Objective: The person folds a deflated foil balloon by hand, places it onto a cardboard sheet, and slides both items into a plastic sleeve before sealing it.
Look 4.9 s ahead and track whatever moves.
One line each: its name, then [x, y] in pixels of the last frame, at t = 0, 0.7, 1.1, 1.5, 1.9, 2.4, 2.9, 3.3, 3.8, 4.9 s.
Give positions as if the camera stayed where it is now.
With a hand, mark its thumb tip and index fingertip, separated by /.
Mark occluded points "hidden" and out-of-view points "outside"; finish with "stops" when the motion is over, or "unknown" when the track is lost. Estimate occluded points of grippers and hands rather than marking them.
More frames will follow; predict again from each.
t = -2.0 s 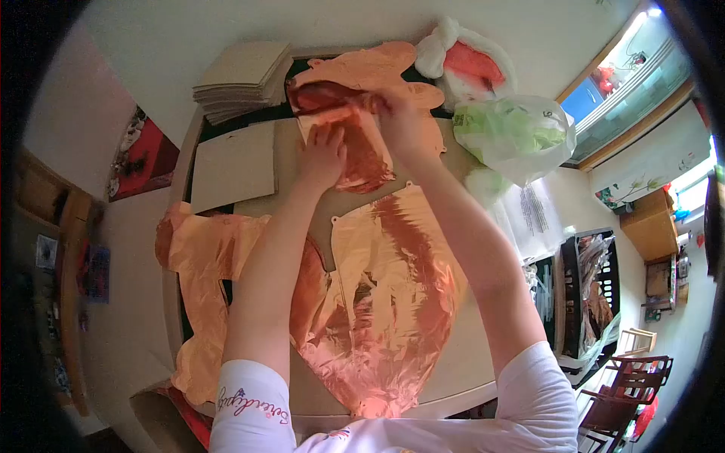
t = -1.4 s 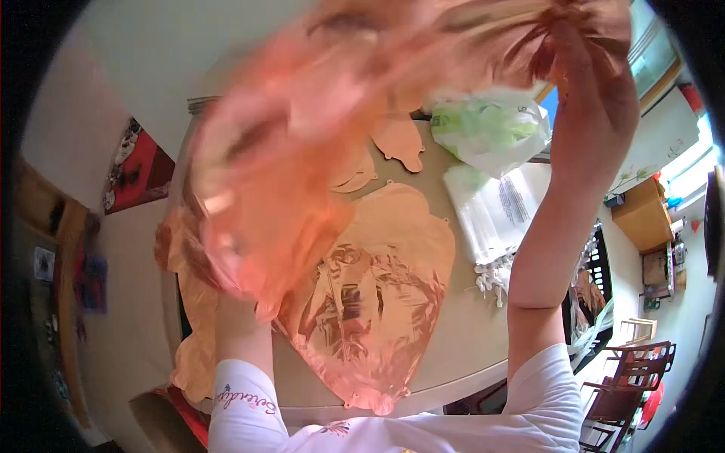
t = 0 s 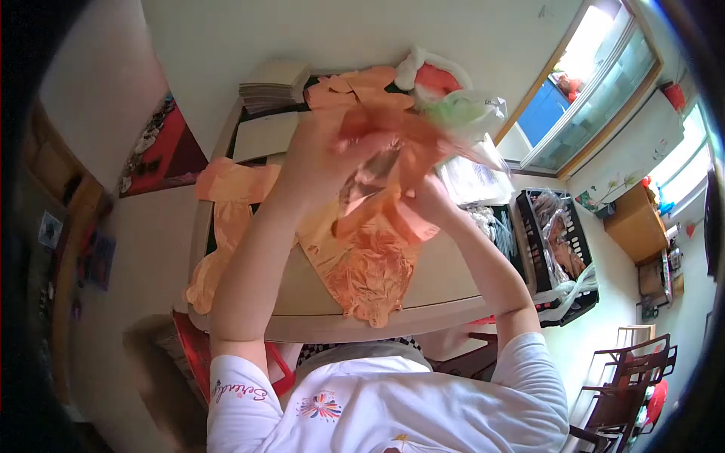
rose-gold shaped foil balloon: [387, 181] [377, 231] stops
left hand: [387, 137]/[389, 131] [353, 289]/[364, 280] [335, 273]/[343, 253] [343, 269]/[346, 252] [340, 268]/[342, 251] [341, 267]/[343, 250] [384, 273]/[384, 248] [382, 271]/[382, 246] [384, 275]/[385, 250] [384, 275]/[385, 252]
right hand: [398, 200]/[397, 188] [399, 191]/[390, 169] [406, 236]/[407, 225] [403, 256]/[405, 256] [405, 245]/[406, 228] unknown

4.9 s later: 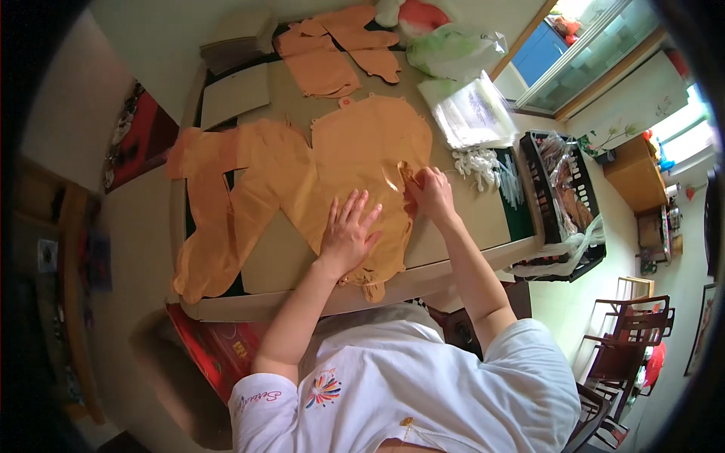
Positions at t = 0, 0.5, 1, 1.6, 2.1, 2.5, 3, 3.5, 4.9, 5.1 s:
left hand: [379, 234]/[378, 207] [379, 234]/[377, 207] [374, 181]/[373, 164] [367, 180]/[364, 159] [368, 181]/[363, 159] [368, 180]/[364, 158] [367, 180]/[364, 159] [367, 179]/[364, 159] [364, 143]/[368, 127] [362, 148]/[364, 126]
right hand: [409, 184]/[420, 173] [396, 200]/[391, 179] [384, 208]/[378, 187] [385, 144]/[379, 145] [342, 148]/[343, 136] [388, 107]/[402, 115] [380, 152]/[372, 133] [374, 146]/[372, 128] [371, 163]/[368, 142] [372, 163]/[367, 142]

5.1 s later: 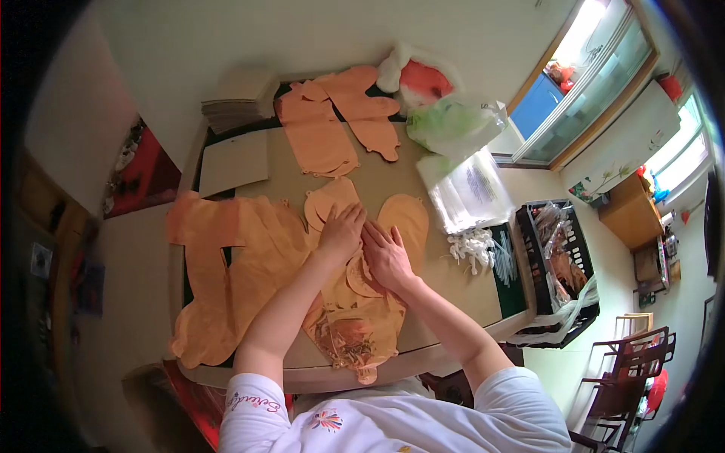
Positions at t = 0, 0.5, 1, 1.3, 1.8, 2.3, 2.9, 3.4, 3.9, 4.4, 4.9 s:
rose-gold shaped foil balloon: [353, 270] [352, 273] [356, 275] [356, 277] [354, 277] [352, 282] [351, 283] [350, 284] [352, 284] [347, 282] [348, 276]
rose-gold heart foil balloon: [353, 290] [353, 290] [355, 290] [353, 288] [349, 280] [349, 283] [345, 284] [344, 287] [344, 288] [340, 287] [339, 285]
left hand: [358, 233]/[361, 209] [363, 243]/[357, 221] [363, 254]/[356, 229] [361, 256]/[357, 229] [365, 252]/[351, 228] [364, 253]/[355, 234] [368, 281]/[365, 260] [368, 282]/[365, 260] [372, 284]/[367, 260] [370, 282]/[363, 258] [315, 225]/[299, 223]
right hand: [368, 251]/[364, 229] [370, 251]/[365, 230] [410, 224]/[422, 215] [383, 217]/[382, 218] [376, 258]/[370, 236] [376, 267]/[365, 248] [377, 268]/[368, 250] [393, 292]/[378, 283] [421, 342]/[398, 334] [364, 254]/[356, 236] [359, 258]/[349, 239]

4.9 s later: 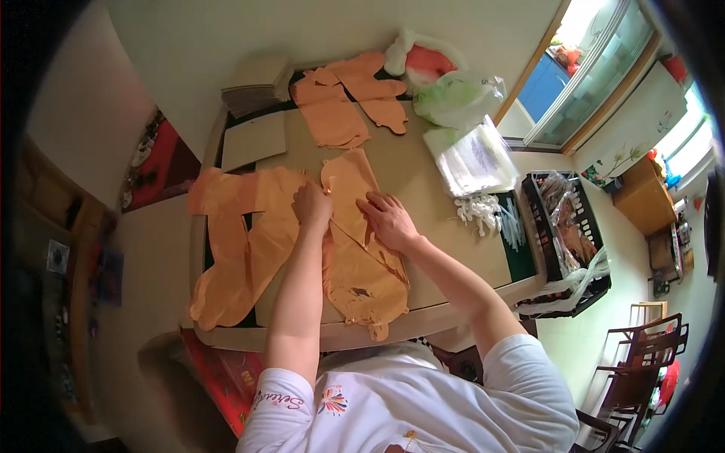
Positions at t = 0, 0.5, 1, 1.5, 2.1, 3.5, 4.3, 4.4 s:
left hand: [330, 190]/[315, 189] [334, 186]/[323, 189] [360, 188]/[339, 179] [350, 179]/[344, 183] [284, 210]/[284, 211] [362, 219]/[350, 197] [359, 226]/[350, 206] [356, 224]/[343, 203]

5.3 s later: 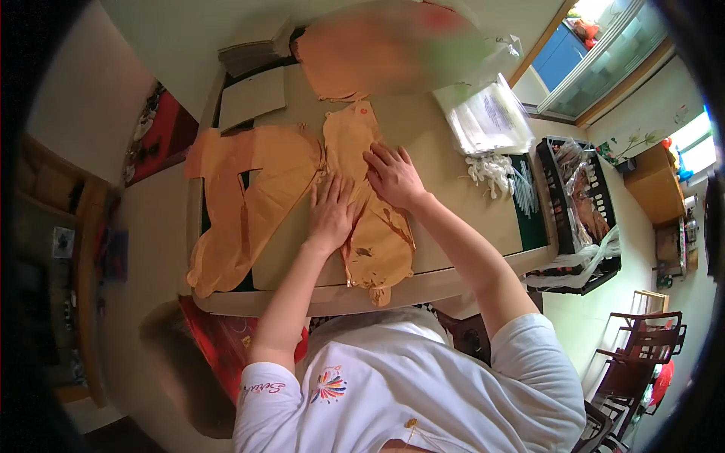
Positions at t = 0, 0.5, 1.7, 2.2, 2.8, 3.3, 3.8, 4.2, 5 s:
rose-gold shaped foil balloon: [366, 200] [370, 203] [362, 191] [359, 193] [358, 177] [347, 149] stops
left hand: [353, 203]/[347, 177] [352, 259]/[350, 226] [348, 187]/[339, 164] [350, 281]/[338, 237] [375, 289]/[382, 259] [262, 116]/[260, 96] [264, 117]/[266, 110] [271, 118]/[269, 111] [256, 85]/[256, 82]

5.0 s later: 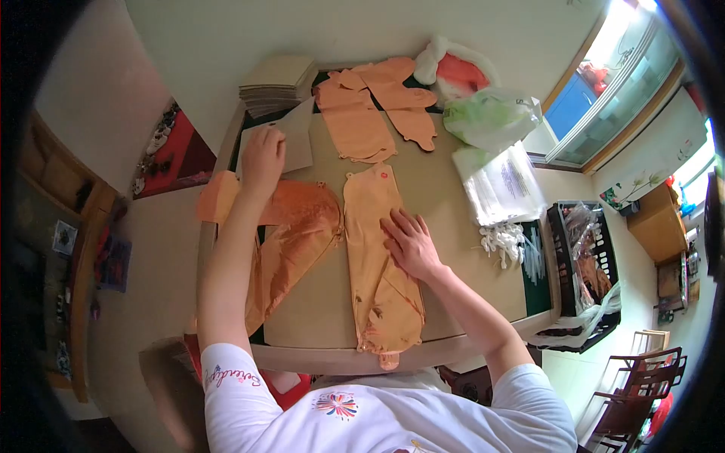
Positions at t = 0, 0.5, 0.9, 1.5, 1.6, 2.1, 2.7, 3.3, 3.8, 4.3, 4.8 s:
rose-gold shaped foil balloon: [379, 263] [379, 263] [379, 263] [379, 230] [375, 230] [381, 315] [387, 314] [383, 324] [387, 324] [393, 322] [385, 322]
rose-gold heart foil balloon: [379, 272] [379, 272] [379, 272] [377, 225] [374, 225] [388, 295] stops
cardboard sheet: [278, 140] [385, 272] [384, 279] [389, 285] [387, 287] [395, 288] [382, 292] stops
left hand: [280, 142]/[280, 139] [385, 295]/[380, 272] [375, 301]/[371, 277] [386, 308]/[383, 280] [386, 309]/[384, 281] [385, 312]/[383, 285] [368, 307]/[366, 284] [381, 277]/[368, 251] [382, 277]/[369, 249] [385, 277]/[367, 249] [379, 276]/[370, 253]
right hand: [390, 240]/[388, 219] [420, 252]/[425, 224] [405, 278]/[404, 255] [396, 209]/[403, 210] [392, 205]/[400, 208] [424, 260]/[419, 252] [392, 268]/[384, 248] [391, 270]/[384, 251] [429, 331]/[420, 312] [411, 270]/[418, 268] [387, 275]/[385, 249]

